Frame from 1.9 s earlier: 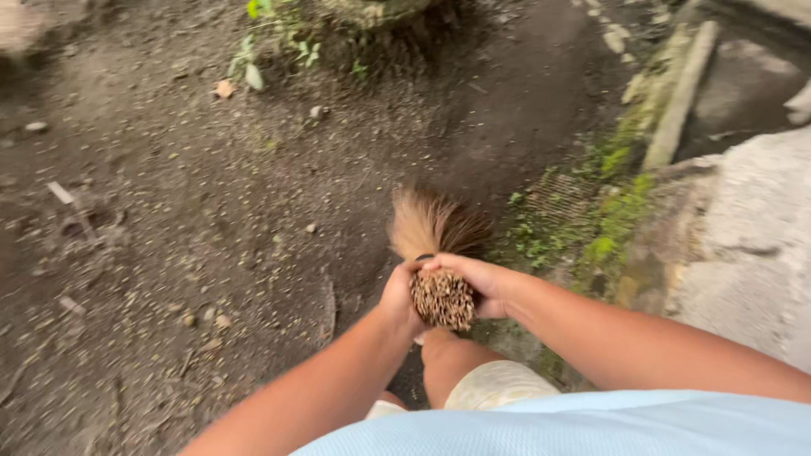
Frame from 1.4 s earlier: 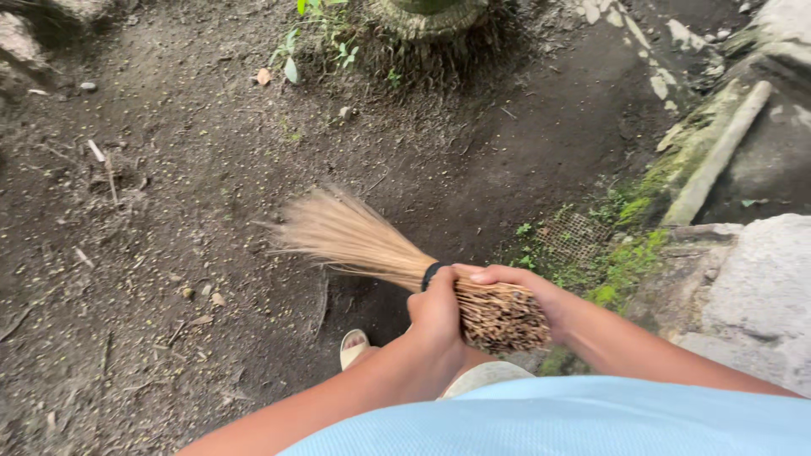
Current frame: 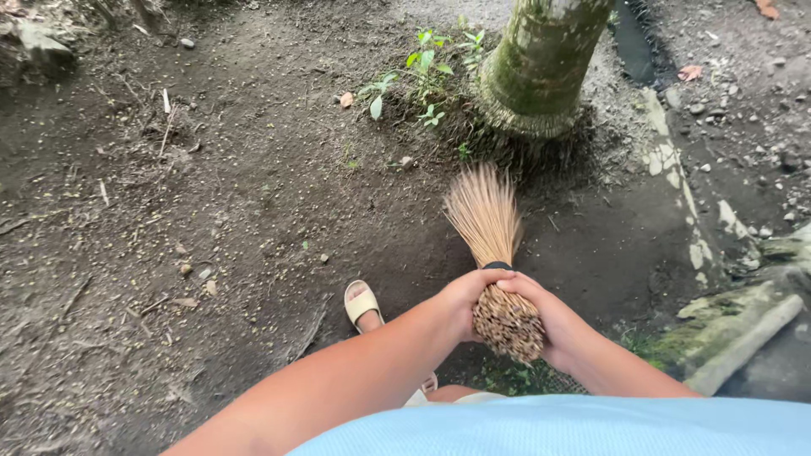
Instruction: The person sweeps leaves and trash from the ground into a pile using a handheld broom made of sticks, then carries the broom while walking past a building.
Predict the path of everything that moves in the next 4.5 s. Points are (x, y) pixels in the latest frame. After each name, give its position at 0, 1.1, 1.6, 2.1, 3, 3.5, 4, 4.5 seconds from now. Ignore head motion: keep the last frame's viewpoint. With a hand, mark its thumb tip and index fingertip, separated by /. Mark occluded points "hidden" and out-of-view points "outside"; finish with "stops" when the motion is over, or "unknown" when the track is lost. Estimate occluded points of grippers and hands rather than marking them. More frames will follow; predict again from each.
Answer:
stick broom with black band: (497, 269) (442, 139) (375, 131) (377, 60) (215, 65) outside outside outside
left hand: (508, 272)/(521, 290) (451, 135)/(464, 141) (370, 129)/(377, 131) (397, 52)/(401, 68) (230, 64)/(243, 76) outside outside outside
right hand: (503, 284)/(490, 280) (453, 127)/(440, 148) (377, 114)/(375, 140) (414, 32)/(409, 61) (236, 40)/(235, 64) outside outside outside

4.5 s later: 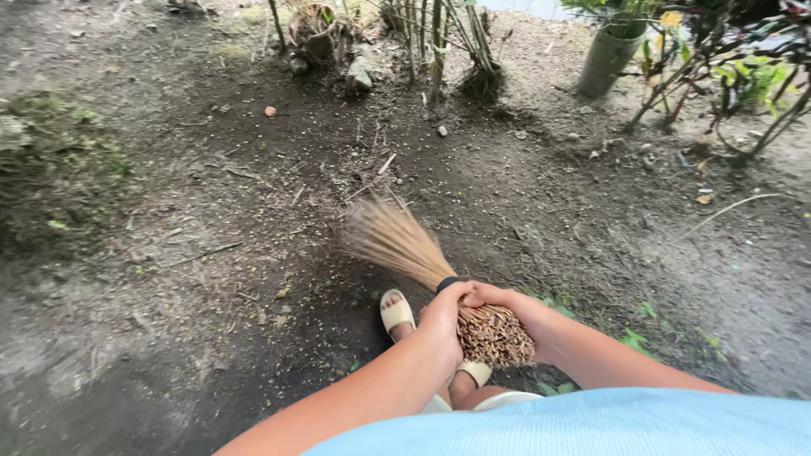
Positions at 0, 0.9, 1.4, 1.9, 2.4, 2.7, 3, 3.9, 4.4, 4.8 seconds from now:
stick broom with black band: (444, 282) (344, 233) (350, 176) (582, 87) (613, 108) (513, 119) (523, 91) (361, 120) (351, 39) (338, 75)
left hand: (468, 283)/(478, 292) (341, 238)/(354, 245) (380, 176)/(386, 176) (593, 87)/(606, 112) (604, 116)/(624, 123) (529, 126)/(537, 133) (559, 88)/(567, 102) (356, 128)/(371, 127) (359, 22)/(385, 44) (335, 83)/(354, 94)
right hand: (471, 299)/(458, 304) (328, 232)/(324, 247) (375, 169)/(366, 188) (590, 88)/(573, 104) (608, 100)/(598, 117) (535, 110)/(521, 130) (568, 64)/(535, 94) (363, 114)/(363, 134) (369, 10)/(372, 48) (330, 59)/(333, 82)

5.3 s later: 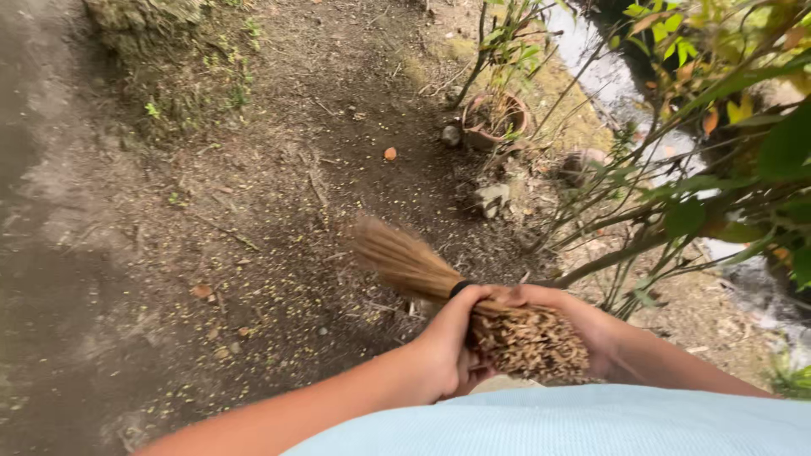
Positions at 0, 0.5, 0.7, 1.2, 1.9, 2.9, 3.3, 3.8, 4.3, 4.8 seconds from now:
stick broom with black band: (464, 295) (493, 221) (445, 225) (495, 141) (377, 125) (419, 8) outside outside outside outside
left hand: (488, 289)/(497, 317) (484, 216)/(502, 235) (453, 216)/(475, 223) (501, 139)/(523, 155) (389, 114)/(405, 116) (420, 9)/(431, 29) outside outside outside outside
right hand: (509, 293)/(487, 325) (491, 215)/(479, 238) (474, 212)/(463, 239) (513, 134)/(499, 158) (401, 80)/(397, 106) outside/(435, 8) outside outside outside outside

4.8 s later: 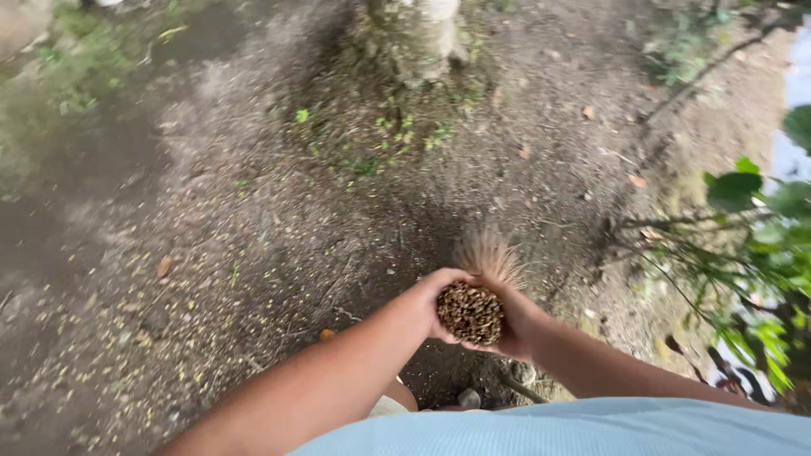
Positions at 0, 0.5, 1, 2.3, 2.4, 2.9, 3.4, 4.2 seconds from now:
stick broom with black band: (478, 291) (297, 333) (310, 124) (227, 9) (225, 7) (177, 105) (93, 42) outside
left hand: (470, 281)/(475, 294) (298, 326)/(312, 327) (318, 109)/(345, 118) (230, 6)/(256, 18) (228, 3)/(253, 17) (183, 123)/(201, 121) (100, 43)/(128, 52) (66, 56)/(90, 66)
right hand: (474, 279)/(457, 297) (314, 317)/(320, 351) (318, 106)/(314, 123) outside/(231, 20) outside/(228, 23) (150, 93)/(169, 115) outside/(114, 33) outside

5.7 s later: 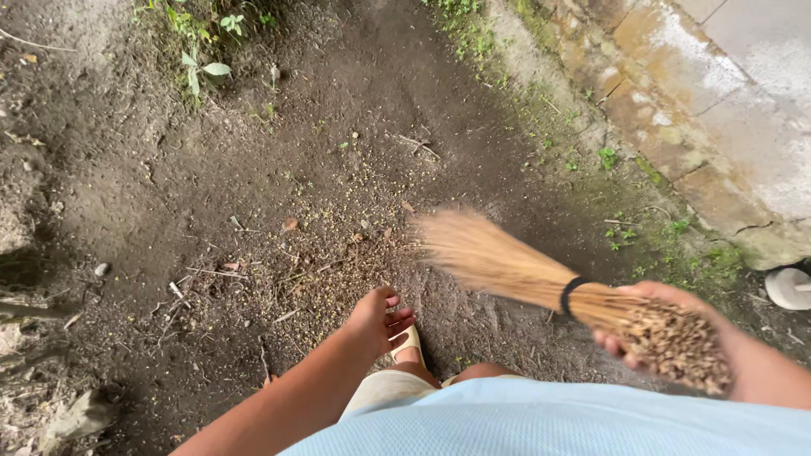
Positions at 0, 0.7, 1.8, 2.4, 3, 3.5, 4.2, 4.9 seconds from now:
stick broom with black band: (570, 296) (433, 291) (534, 98) (474, 83) (437, 36) (360, 69) (323, 67) (197, 24)
left hand: (393, 293)/(396, 301) (350, 303)/(355, 308) (391, 186)/(397, 191) (389, 151)/(395, 156) (345, 165)/(351, 169) (302, 159)/(311, 164) (301, 197)/(312, 200) (281, 203)/(291, 204)
right hand: (621, 291)/(589, 313) (442, 294)/(440, 319) (533, 96)/(532, 117) (499, 57)/(495, 91) (433, 39)/(434, 55) (377, 29)/(387, 57) (324, 80)/(335, 96) outside/(206, 18)

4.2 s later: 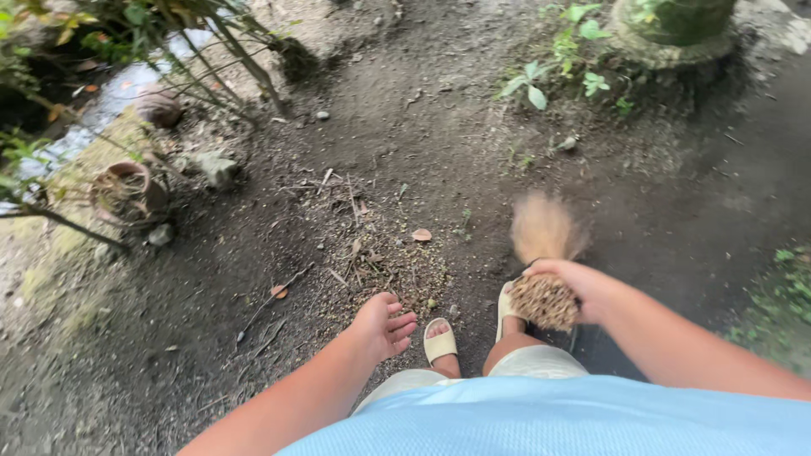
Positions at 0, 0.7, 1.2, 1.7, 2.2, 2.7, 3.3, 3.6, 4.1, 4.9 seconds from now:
stick broom with black band: (545, 263) (489, 145) (441, 139) (457, 43) (387, 113) (389, 74) (298, 208) (386, 211) (374, 222) (399, 286)
left hand: (394, 297)/(402, 304) (380, 280)/(392, 282) (384, 251)/(394, 255) (386, 234)/(395, 237) (402, 257)/(410, 257) (406, 276)/(411, 274) (426, 320)/(426, 313) (420, 363)/(424, 352) (365, 379)/(372, 367) (373, 436)/(382, 424)
right hand: (529, 273)/(520, 290) (503, 120)/(504, 147) (456, 149)/(455, 158) (458, 38)/(448, 52) (404, 111)/(399, 120) (392, 52)/(381, 74) (311, 207)/(318, 202) (416, 193)/(381, 199) (394, 204)/(362, 219) (404, 236)/(401, 265)

